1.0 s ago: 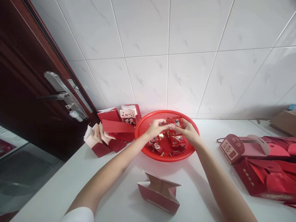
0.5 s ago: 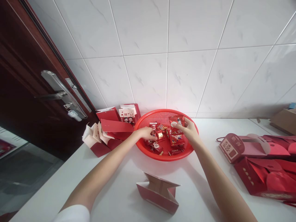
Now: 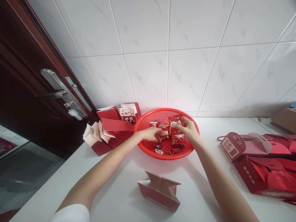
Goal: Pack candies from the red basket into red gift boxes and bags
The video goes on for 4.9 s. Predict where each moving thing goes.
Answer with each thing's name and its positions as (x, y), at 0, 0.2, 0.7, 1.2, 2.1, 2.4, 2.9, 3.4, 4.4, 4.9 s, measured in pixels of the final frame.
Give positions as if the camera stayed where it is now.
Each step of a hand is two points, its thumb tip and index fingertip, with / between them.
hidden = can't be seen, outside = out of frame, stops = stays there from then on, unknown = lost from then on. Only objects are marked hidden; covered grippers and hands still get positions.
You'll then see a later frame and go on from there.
large red snack packet: (177, 122) (177, 122) (182, 118) stops
left hand: (156, 143)/(163, 137) (155, 145)/(157, 142) (160, 158)/(164, 149) (168, 134)/(168, 133) (167, 124)/(166, 121) (172, 135)/(173, 135) (175, 141)/(174, 139) (170, 153)/(173, 152) (167, 145)/(169, 140) (169, 136)/(165, 135)
right hand: (172, 123)/(175, 122) (172, 123)/(176, 122) (177, 119)/(179, 118) (178, 117)/(181, 117) (179, 117)/(182, 116) (179, 117)/(182, 117) (178, 117)/(182, 117) (178, 117)/(181, 116) stops

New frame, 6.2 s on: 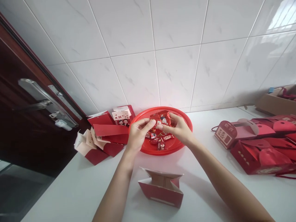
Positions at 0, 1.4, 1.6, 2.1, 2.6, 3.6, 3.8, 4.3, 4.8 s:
red gift bag with window: (161, 188) (162, 194) (162, 194) (160, 184) (160, 183) (157, 185) (156, 184) (157, 181) (157, 181)
large red snack packet: (162, 120) (165, 168) (161, 165) (158, 161) (158, 151) (158, 172) (156, 167) hidden hidden
red and gold wrapped candies: (151, 125) (138, 184) (140, 181) (141, 171) (139, 171) (127, 170) (130, 169) (131, 167) (135, 165)
left hand: (156, 121)/(155, 123) (150, 185)/(155, 190) (154, 182)/(155, 188) (151, 176)/(149, 185) (149, 179)/(154, 179) (137, 178)/(137, 185) (139, 177)/(138, 184) (140, 176)/(139, 183) (144, 171)/(140, 180)
right hand: (157, 127)/(163, 124) (163, 174)/(163, 172) (161, 168)/(160, 170) (157, 159)/(152, 152) (161, 148)/(161, 145) (159, 173)/(158, 176) (156, 169)/(156, 172) (163, 166)/(165, 175) (161, 167)/(158, 172)

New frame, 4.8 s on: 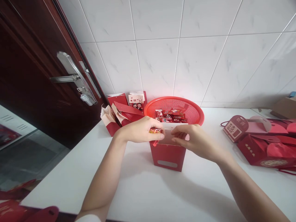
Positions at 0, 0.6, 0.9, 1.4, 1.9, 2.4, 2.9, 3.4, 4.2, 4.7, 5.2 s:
red gift bag with window: (168, 152) (172, 161) (173, 164) (173, 164) (176, 168) (177, 172) (178, 178) (169, 180) (164, 169) (166, 170) (164, 172)
large red snack packet: hidden (171, 177) (173, 178) (172, 179) (176, 183) (176, 184) (175, 191) (167, 196) (158, 180) (160, 180) (155, 180)
red and gold wrapped candies: (155, 132) (157, 125) (157, 130) (165, 129) (169, 129) (170, 129) (177, 132) (182, 129) (178, 136) hidden hidden
left hand: (162, 138)/(159, 143) (168, 129)/(160, 134) (165, 135)/(158, 139) (174, 128)/(173, 134) (173, 130)/(177, 123) (171, 140)/(170, 124) (170, 158)/(172, 147) (167, 157)/(165, 150) (173, 132)/(160, 139) (174, 132)/(162, 134) (174, 133)/(164, 136)
right hand: (176, 139)/(173, 142) (170, 136)/(185, 144) (168, 141)/(186, 143) (170, 143)/(181, 147) (168, 132)/(171, 135) (170, 131)/(172, 131) (181, 134)/(173, 133) (185, 131)/(179, 132) (180, 140)/(179, 141) (181, 152)/(182, 154) (180, 159)/(184, 164)

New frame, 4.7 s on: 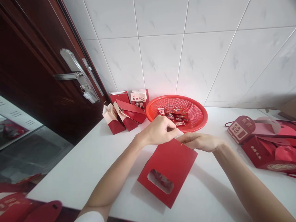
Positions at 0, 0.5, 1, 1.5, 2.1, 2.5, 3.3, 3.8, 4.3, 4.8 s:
red gift bag with window: (167, 171) (165, 172) (165, 172) (170, 164) (175, 149) (176, 145) (178, 147) (178, 147) (179, 151) (182, 144)
large red snack packet: (161, 181) (156, 180) (154, 179) (163, 174) hidden hidden hidden hidden hidden hidden
left hand: (176, 131)/(164, 133) (176, 133)/(165, 135) (176, 134)/(165, 134) (174, 127)/(164, 130) (171, 125)/(164, 132) (171, 127)/(169, 129) (167, 128)/(169, 129) (167, 134)/(169, 132) (167, 133)/(166, 133) (172, 135)/(171, 137)
right hand: (183, 152)/(184, 154) (182, 159)/(186, 164) (182, 161)/(184, 163) (175, 140)/(186, 146) (186, 140)/(182, 115) (186, 134)/(178, 126) (185, 127)/(182, 132) (184, 128)/(182, 132) (185, 133)/(187, 135) (188, 138)/(195, 139)

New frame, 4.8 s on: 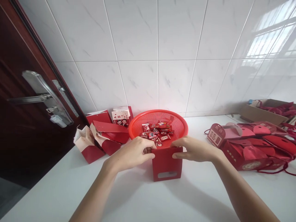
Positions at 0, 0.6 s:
red gift bag with window: (167, 163) (175, 165)
left hand: (157, 155)/(155, 157) (163, 153)/(163, 155)
right hand: (173, 154)/(179, 155) (180, 154)/(177, 156)

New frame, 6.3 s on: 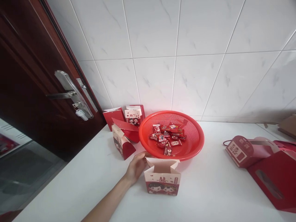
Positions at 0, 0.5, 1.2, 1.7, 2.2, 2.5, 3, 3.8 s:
left hand: (146, 154)/(152, 156) (147, 151)/(151, 158) (147, 155)/(153, 159) (149, 158)/(154, 163) (150, 158)/(154, 166) (150, 158)/(156, 166) stops

